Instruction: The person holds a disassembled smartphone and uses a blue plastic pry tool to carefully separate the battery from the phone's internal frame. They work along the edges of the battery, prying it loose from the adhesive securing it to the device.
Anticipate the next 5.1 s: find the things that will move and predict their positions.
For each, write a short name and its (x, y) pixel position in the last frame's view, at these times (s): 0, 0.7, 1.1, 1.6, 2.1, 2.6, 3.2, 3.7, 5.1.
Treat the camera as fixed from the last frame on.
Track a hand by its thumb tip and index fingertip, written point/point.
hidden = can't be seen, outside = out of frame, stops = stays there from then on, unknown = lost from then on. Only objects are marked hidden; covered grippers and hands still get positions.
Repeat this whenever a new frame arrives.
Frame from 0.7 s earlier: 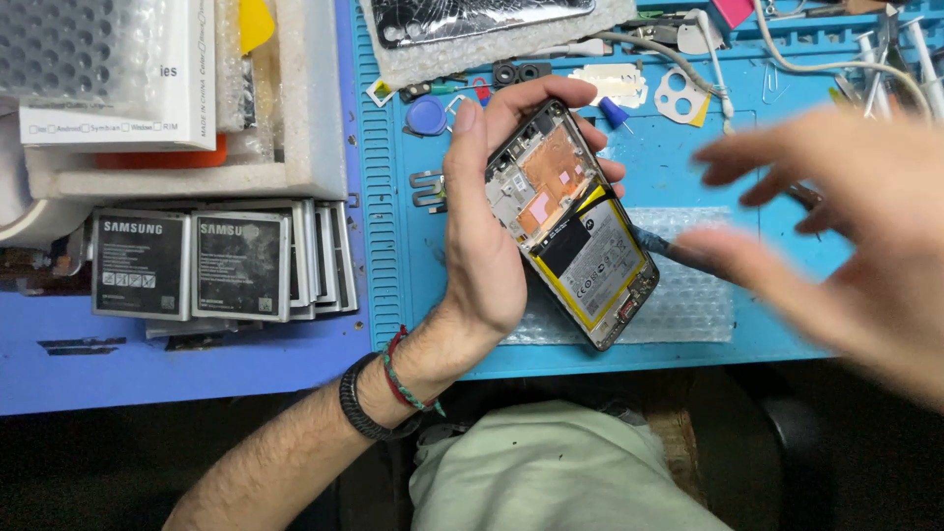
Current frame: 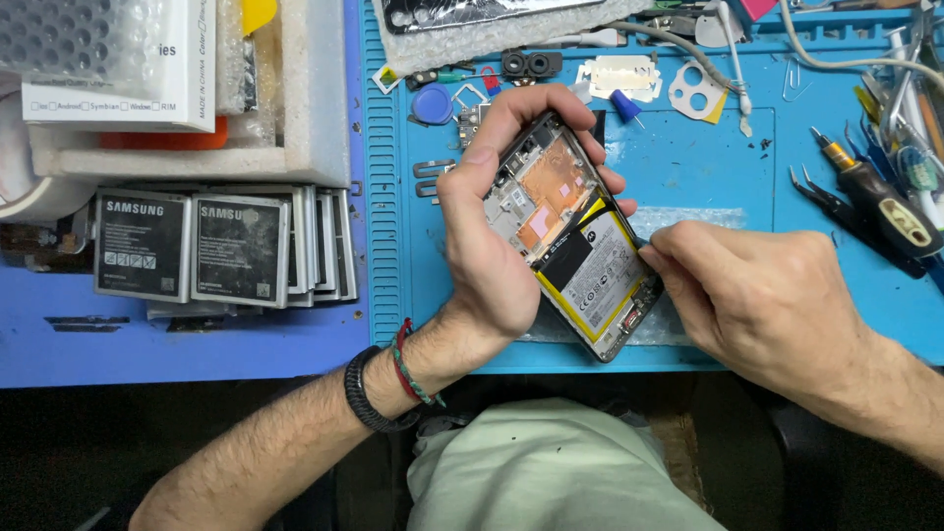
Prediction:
right hand: (656, 259)/(679, 271) (643, 214)/(645, 238) (624, 207)/(636, 219) (662, 272)/(684, 286) (642, 242)/(673, 265) (628, 214)/(653, 232) (658, 272)/(694, 291) (636, 207)/(653, 230) (667, 276)/(680, 286)

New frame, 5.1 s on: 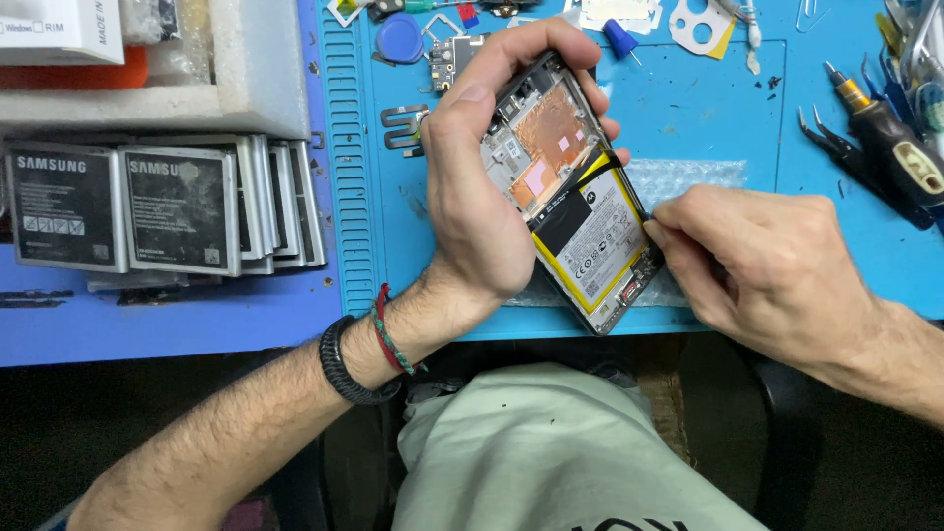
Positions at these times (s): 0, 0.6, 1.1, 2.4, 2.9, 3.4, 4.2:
left hand: (490, 87)/(587, 58) (487, 90)/(590, 61) (492, 90)/(595, 61) (494, 83)/(601, 64) (498, 82)/(602, 64) (496, 81)/(604, 72) (502, 87)/(609, 70)
right hand: (662, 232)/(676, 242) (640, 160)/(643, 177) (651, 212)/(665, 232) (647, 179)/(664, 163) (632, 180)/(654, 189) (655, 238)/(672, 249) (641, 176)/(660, 191)

